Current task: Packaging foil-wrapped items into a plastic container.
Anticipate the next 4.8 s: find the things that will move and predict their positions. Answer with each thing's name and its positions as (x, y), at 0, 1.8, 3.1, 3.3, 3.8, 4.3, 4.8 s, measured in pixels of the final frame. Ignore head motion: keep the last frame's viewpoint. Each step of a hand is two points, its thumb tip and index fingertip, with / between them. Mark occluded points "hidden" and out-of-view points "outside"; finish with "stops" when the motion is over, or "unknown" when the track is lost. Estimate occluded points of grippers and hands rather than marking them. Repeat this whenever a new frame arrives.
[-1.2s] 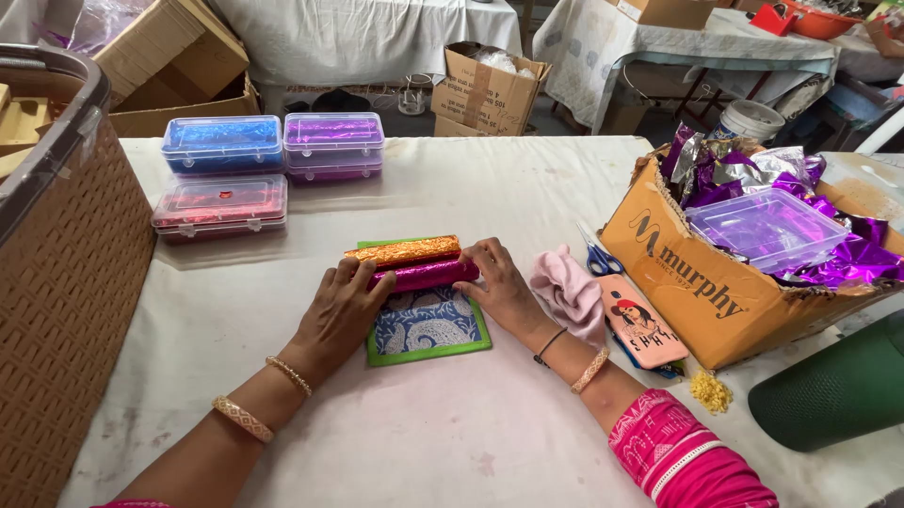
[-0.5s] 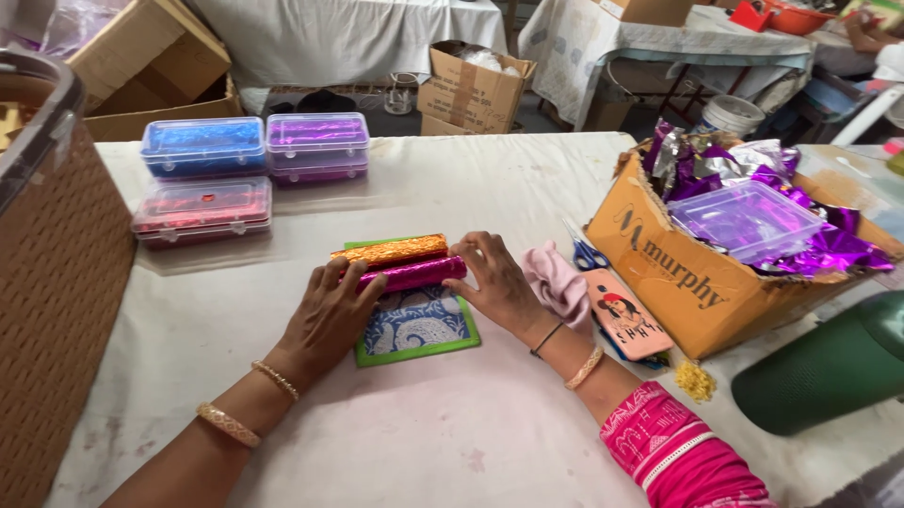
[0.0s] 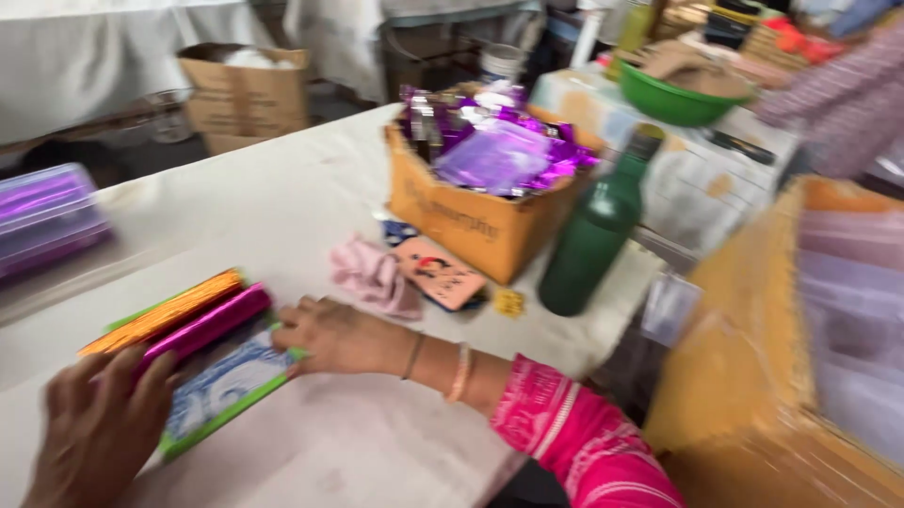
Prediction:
magenta foil roll: (198, 336) (232, 328) stops
clear hinged plastic container: hidden hidden (305, 345) (300, 348) (311, 347) (318, 347) (323, 352)
pink cloth: (373, 277) (373, 277) (335, 338) (348, 290) (348, 290) (342, 294) (350, 291)
left hand: (173, 394)/(169, 358) outside (300, 414)/(270, 329) (308, 413)/(287, 332) (321, 406)/(284, 320) (319, 412)/(285, 324) (310, 396)/(283, 328)
right hand: (291, 382)/(282, 349) (332, 356)/(332, 336) (279, 403)/(262, 379) (308, 343)/(301, 307) (323, 325)/(313, 295) (340, 312)/(320, 289) (365, 286)/(349, 284)

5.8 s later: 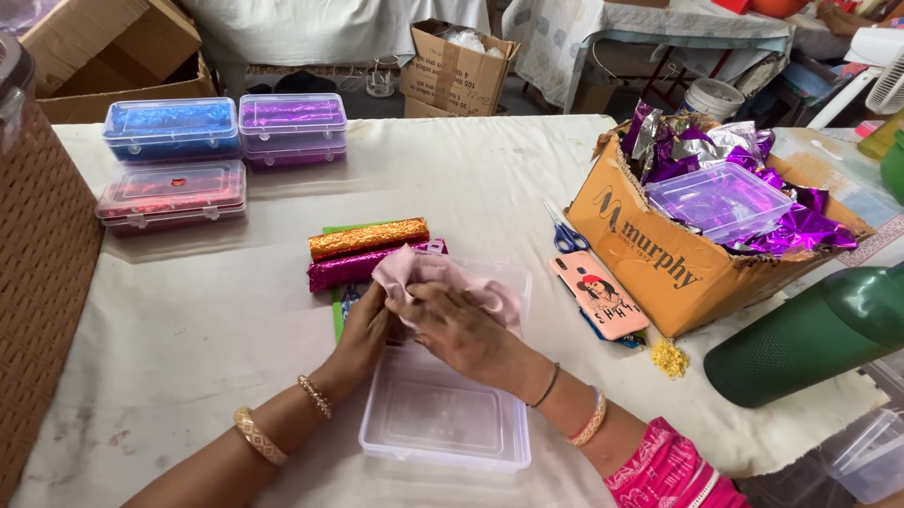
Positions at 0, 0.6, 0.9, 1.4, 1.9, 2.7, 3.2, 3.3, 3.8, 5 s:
magenta foil roll: (370, 265) (370, 265) (370, 265) (370, 265) (370, 265) (383, 264) (386, 263) (386, 263) (391, 275) (316, 224)
clear hinged plastic container: (446, 378) (427, 346) (432, 346) (428, 341) (430, 328) (434, 335) (430, 336) (430, 336) (432, 341) (429, 282)
pink cloth: (445, 285) (434, 346) (444, 334) (440, 381) (515, 296) (560, 299) stops
left hand: (397, 293)/(409, 283) (368, 272)/(374, 266) (370, 270)/(373, 265) (369, 271)/(373, 266) (370, 279)/(366, 261) (350, 271)/(360, 253) (379, 281)/(370, 260) (380, 281)/(371, 260) (379, 293)/(376, 270) (304, 218)/(292, 190)
right hand: (420, 334)/(401, 301) (420, 367)/(397, 349) (447, 354)/(440, 343) (438, 421)/(418, 397) (539, 268)/(517, 290) (492, 312)/(476, 281) (489, 332)/(467, 292) (488, 334)/(468, 292) (484, 327)/(466, 293) (489, 221)/(507, 221)

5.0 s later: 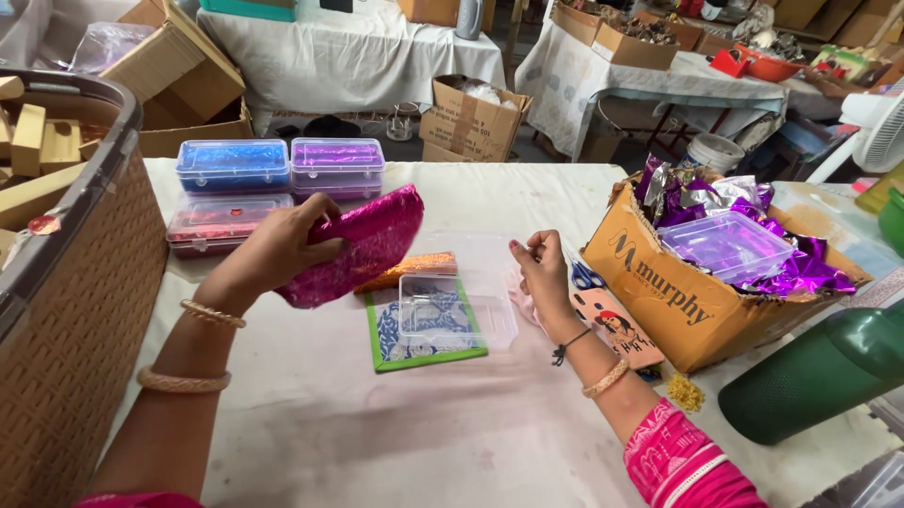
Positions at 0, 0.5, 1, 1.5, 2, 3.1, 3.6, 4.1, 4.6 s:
magenta foil roll: (353, 247) (419, 327) (436, 303) (439, 299) (448, 280) (462, 285) (455, 287) (458, 284) (454, 294)
left hand: (343, 241)/(332, 215) (412, 316)/(417, 292) (430, 292)/(428, 278) (433, 305)/(434, 282) (415, 290)/(434, 269) (436, 278)/(448, 263) (431, 280)/(450, 272) (436, 296)/(452, 261) (442, 272)/(438, 281)
right hand: (511, 247)/(527, 248) (512, 254)/(500, 243) (477, 286)/(468, 262) (473, 299)/(468, 267) (473, 295)/(470, 263) (499, 315)/(478, 258) (482, 311)/(474, 266) (480, 302)/(482, 270) (484, 306)/(485, 277)

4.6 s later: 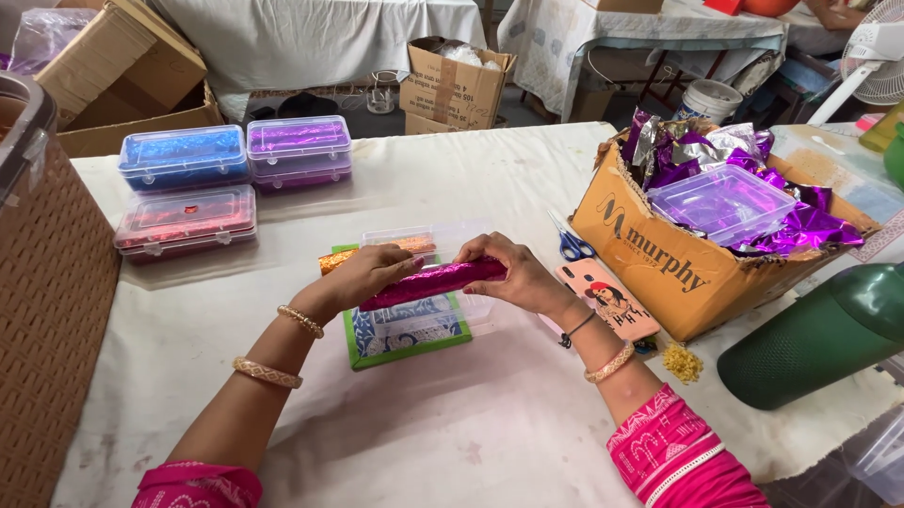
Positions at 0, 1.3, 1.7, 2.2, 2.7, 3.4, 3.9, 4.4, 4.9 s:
magenta foil roll: (431, 282) (425, 300) (425, 306) (419, 315) (428, 312) stops
orange foil roll: (377, 254) (377, 254) (377, 254) (377, 254) (377, 254) (383, 250) (382, 251) (361, 239) (358, 172)
left hand: (418, 260)/(417, 269) (385, 306)/(400, 293) (376, 306)/(399, 296) (374, 312)/(395, 311) (365, 312)/(386, 304) (350, 281)/(358, 230) (350, 275)/(353, 256) (339, 269)/(324, 251) (342, 212)/(316, 194)
right hand: (462, 293)/(461, 263) (453, 307)/(445, 281) (448, 314)/(441, 288) (451, 303)/(436, 295) (454, 281)/(454, 277) (457, 268)/(454, 261) (462, 263)/(454, 259) (464, 261)/(454, 256) (468, 259)/(465, 252)

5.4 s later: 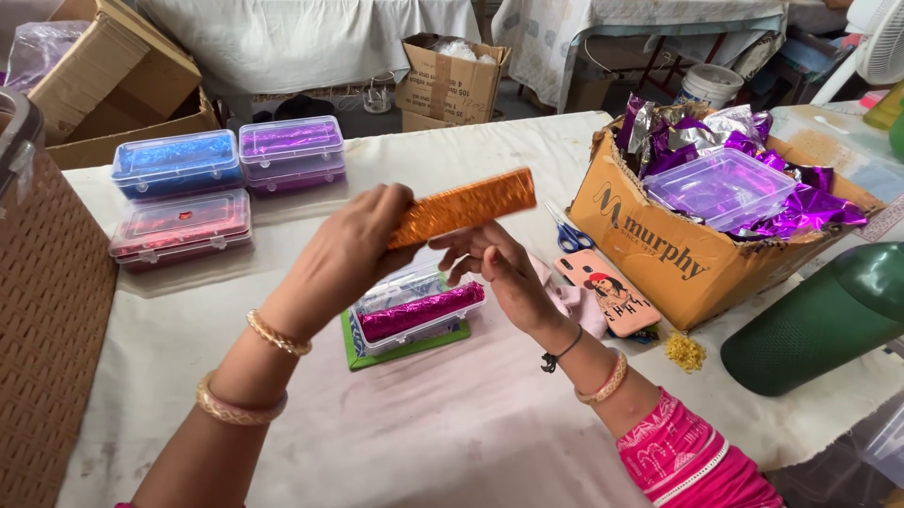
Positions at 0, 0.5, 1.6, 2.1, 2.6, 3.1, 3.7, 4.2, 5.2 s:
orange foil roll: (459, 207) (475, 237) (463, 241) (432, 236) (456, 296) (436, 274) (425, 281) (428, 280) (421, 277)
left hand: (419, 245)/(401, 210) (444, 278)/(427, 234) (433, 260)/(418, 241) (399, 248)/(387, 228) (434, 296)/(423, 284) (416, 275)/(404, 273) (402, 275)/(391, 281) (408, 276)/(392, 277) (363, 271)/(373, 271)
right hand: (495, 251)/(452, 223) (486, 246)/(479, 213) (483, 254)/(477, 211) (468, 286)/(465, 240) (480, 238)/(474, 233) (483, 242)/(475, 232) (471, 249)/(482, 259) (462, 270)/(466, 264) (458, 267)/(462, 264)

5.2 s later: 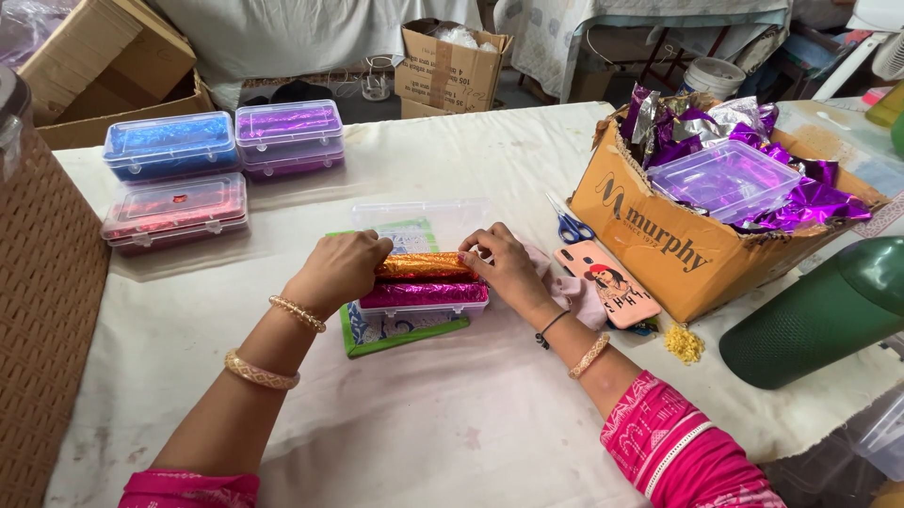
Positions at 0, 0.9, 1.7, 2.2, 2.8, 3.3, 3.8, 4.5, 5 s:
magenta foil roll: (424, 294) (424, 294) (425, 292) (430, 289) (254, 215) (179, 207) (171, 196) stops
orange foil roll: (421, 265) (420, 266) (429, 265) (436, 262) (254, 180) (174, 182) (168, 174) stops
clear hinged plastic container: (422, 278) (422, 278) (430, 282) (436, 279) (254, 197) (176, 193) (169, 186) stops
pink cloth: (568, 289) (568, 289) (568, 289) (568, 289) (568, 289) (568, 289) (568, 289) (522, 277) (486, 233)
left hand: (363, 258)/(372, 258) (335, 251)/(343, 252) (408, 326)/(422, 246) (409, 323)/(426, 241) (259, 256)/(253, 172) (160, 204)/(174, 189) (155, 211)/(162, 186) (378, 263)/(382, 242) (385, 265)/(386, 239)
right hand: (459, 256)/(463, 253) (507, 222)/(497, 240) (452, 318)/(488, 288) (450, 313)/(486, 292) (464, 254)/(470, 272) (457, 259)/(466, 275) (455, 263)/(464, 275) (491, 245)/(517, 249) (484, 244)/(472, 230)

